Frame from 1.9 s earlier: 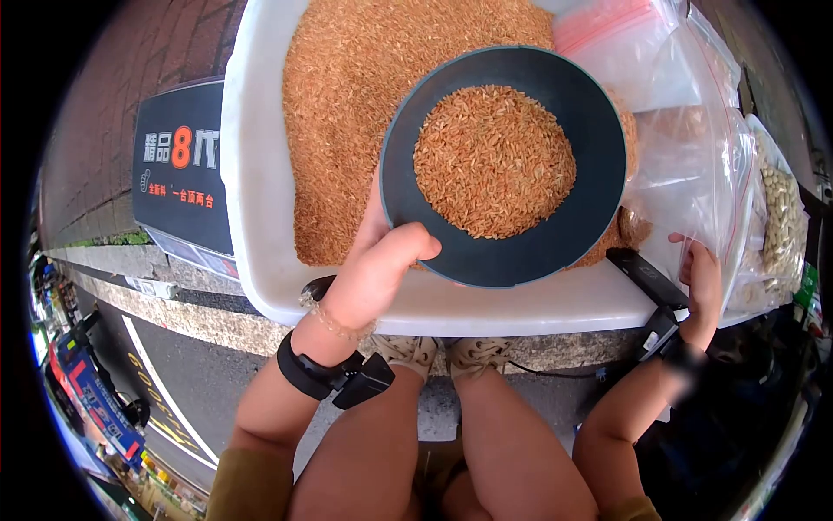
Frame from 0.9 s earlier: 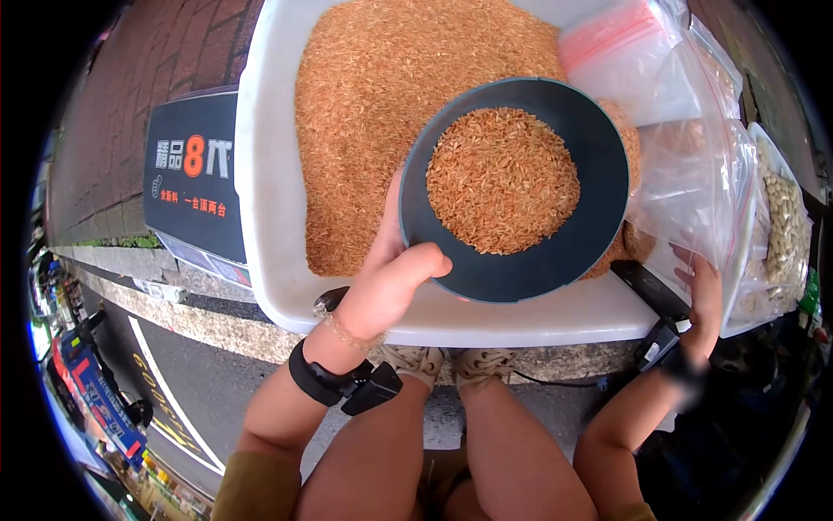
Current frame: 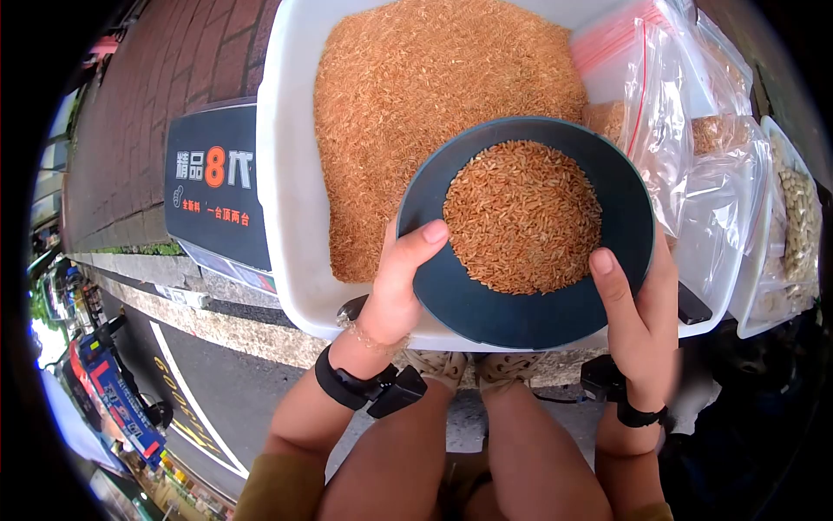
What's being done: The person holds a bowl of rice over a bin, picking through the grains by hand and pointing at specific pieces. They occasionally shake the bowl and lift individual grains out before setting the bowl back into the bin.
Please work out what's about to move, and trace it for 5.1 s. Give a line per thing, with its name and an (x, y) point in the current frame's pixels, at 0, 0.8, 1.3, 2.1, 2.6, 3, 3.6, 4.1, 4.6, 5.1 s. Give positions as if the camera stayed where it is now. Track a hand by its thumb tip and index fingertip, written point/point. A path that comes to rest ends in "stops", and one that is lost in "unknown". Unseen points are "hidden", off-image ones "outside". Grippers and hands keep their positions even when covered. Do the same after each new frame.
dark teal bowl of rice: (525, 232) (505, 166) (501, 161) (498, 166) (501, 166) (498, 176) (503, 173) (512, 169) (515, 167) (519, 167)
left hand: (431, 216)/(466, 183) (460, 244)/(467, 202) (458, 245)/(454, 186) (463, 240)/(478, 216) (461, 240)/(474, 216) (459, 237)/(459, 192) (456, 240)/(438, 177) (461, 244)/(478, 209) (465, 254)/(470, 197) (472, 267)/(430, 165)
right hand: (611, 245)/(621, 187) (523, 243)/(518, 207) (525, 243)/(518, 204) (527, 242)/(525, 198) (524, 245)/(513, 207) (524, 248)/(524, 204) (526, 251)/(520, 212) (528, 256)/(528, 217) (543, 257)/(531, 213) (542, 261)/(529, 212)

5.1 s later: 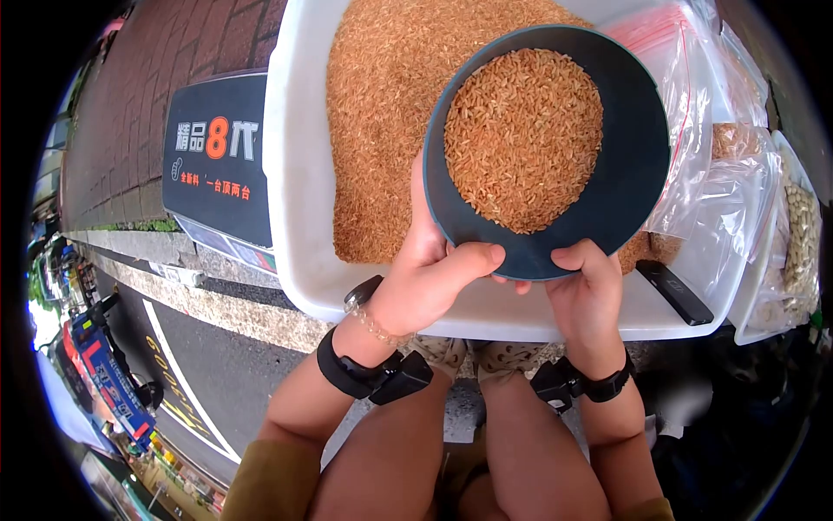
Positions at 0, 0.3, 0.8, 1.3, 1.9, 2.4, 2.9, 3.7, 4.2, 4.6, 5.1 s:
left hand: (493, 250)/(453, 141) (487, 246)/(449, 146) (482, 250)/(478, 165) (482, 254)/(490, 179) (496, 244)/(490, 160) (478, 257)/(459, 170) (477, 257)/(461, 168) (474, 257)/(464, 169) (474, 250)/(453, 155) (472, 243)/(449, 146) (468, 244)/(470, 200)
right hand: (562, 250)/(551, 198) (561, 256)/(549, 202) (559, 258)/(553, 210) (559, 256)/(555, 212) (570, 252)/(558, 196) (566, 254)/(574, 244) (564, 255)/(574, 238) (561, 260)/(573, 236) (565, 255)/(574, 234) (564, 255)/(565, 204) (560, 255)/(571, 220)

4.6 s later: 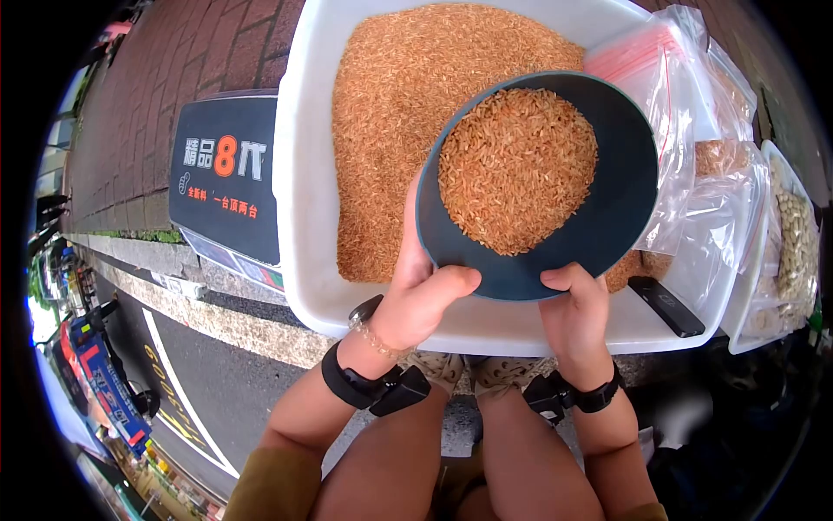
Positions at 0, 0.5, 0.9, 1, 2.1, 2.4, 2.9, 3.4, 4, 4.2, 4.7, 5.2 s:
left hand: (466, 265)/(446, 175) (463, 266)/(466, 225) (465, 272)/(467, 216) (465, 274)/(462, 207) (465, 261)/(475, 217) (463, 264)/(486, 236) (473, 278)/(501, 226) (457, 281)/(485, 234) (467, 265)/(483, 214) (473, 268)/(478, 206) (471, 248)/(486, 221) (476, 249)/(494, 224)
right hand: (553, 275)/(553, 227) (549, 274)/(558, 242) (549, 273)/(562, 235) (550, 271)/(564, 231) (550, 273)/(551, 228) (549, 268)/(524, 238) (556, 270)/(529, 239) (555, 268)/(529, 248) (555, 269)/(553, 232) (559, 265)/(557, 246) (541, 260)/(526, 239) (536, 256)/(527, 233)

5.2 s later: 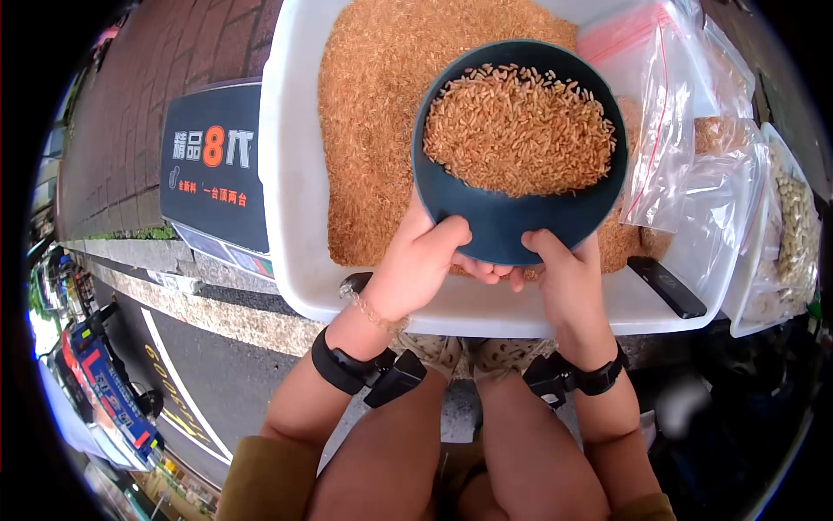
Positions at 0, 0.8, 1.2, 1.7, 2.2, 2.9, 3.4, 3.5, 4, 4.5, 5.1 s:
left hand: (468, 226)/(487, 200) (479, 240)/(499, 204) (480, 252)/(502, 220) (470, 237)/(481, 189) (481, 245)/(482, 181) (483, 255)/(503, 202) (472, 249)/(491, 197) (470, 248)/(490, 195) (465, 250)/(495, 200) (468, 252)/(496, 200) (474, 248)/(479, 207)
right hand: (531, 233)/(521, 209) (553, 235)/(543, 218) (558, 246)/(535, 229) (570, 217)/(633, 179) (559, 208)/(565, 188) (555, 196)/(557, 182) (539, 207)/(555, 199) (540, 209)/(553, 200) (581, 242)/(675, 179) (577, 248)/(570, 191) (549, 252)/(569, 200)

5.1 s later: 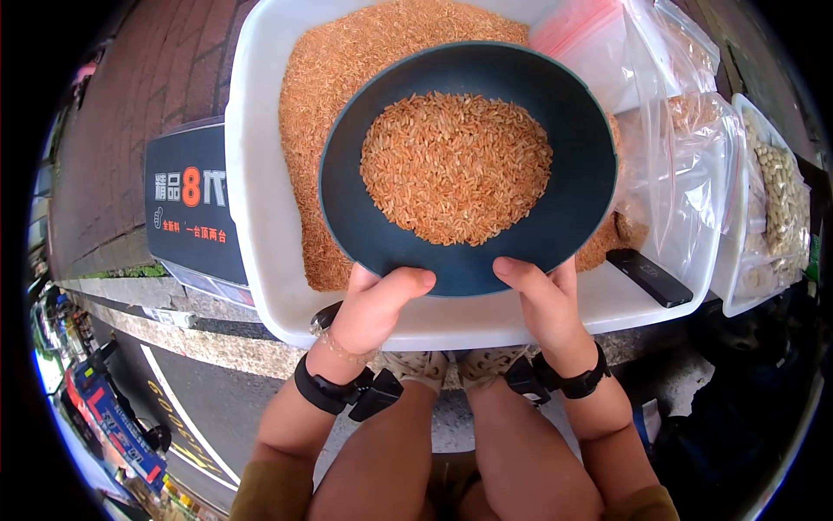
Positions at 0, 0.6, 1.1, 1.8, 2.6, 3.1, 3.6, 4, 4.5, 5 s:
dark teal bowl of rice: (467, 168) (476, 177) (475, 177) (491, 204) (504, 222) (505, 220) (495, 203) (480, 198) (478, 192) (458, 174)
left hand: (426, 267)/(427, 226) (435, 265)/(438, 223) (434, 267)/(437, 226) (431, 273)/(429, 207) (449, 296)/(444, 208) (450, 296)/(443, 211) (433, 285)/(433, 218) (416, 282)/(422, 226) (414, 287)/(423, 224) (432, 239)/(427, 192)
right hand: (502, 262)/(519, 206) (492, 252)/(501, 210) (494, 252)/(502, 205) (591, 189)/(588, 153) (550, 168)/(546, 150) (545, 162)/(542, 151) (625, 247)/(631, 219) (678, 257)/(659, 240) (608, 237)/(633, 212) (489, 231)/(515, 173)

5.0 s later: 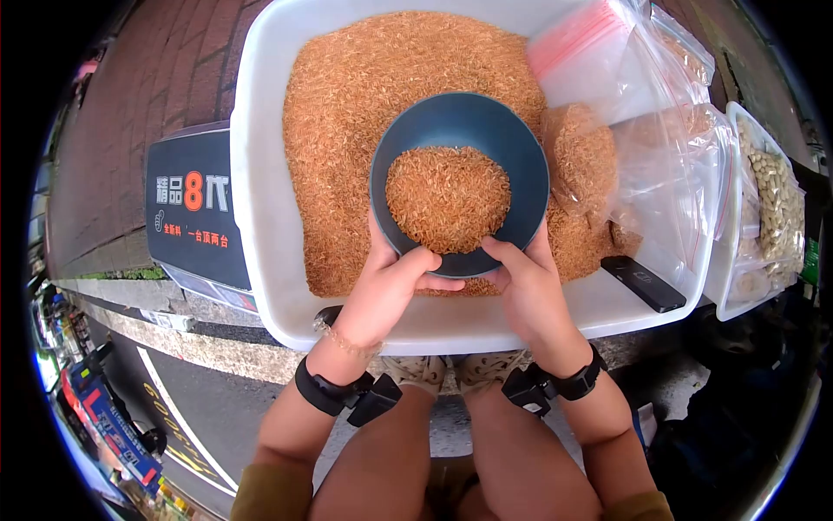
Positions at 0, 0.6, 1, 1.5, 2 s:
dark teal bowl of rice: (458, 185) (464, 178) (471, 177) (468, 174) (474, 179)
left hand: (433, 247)/(429, 202) (430, 253)/(433, 209) (429, 256)/(417, 198) (430, 255)/(438, 211) (441, 267)/(449, 225)
right hand: (488, 240)/(513, 184) (502, 245)/(534, 178) (507, 256)/(543, 181) (508, 251)/(541, 182) (506, 255)/(531, 199)

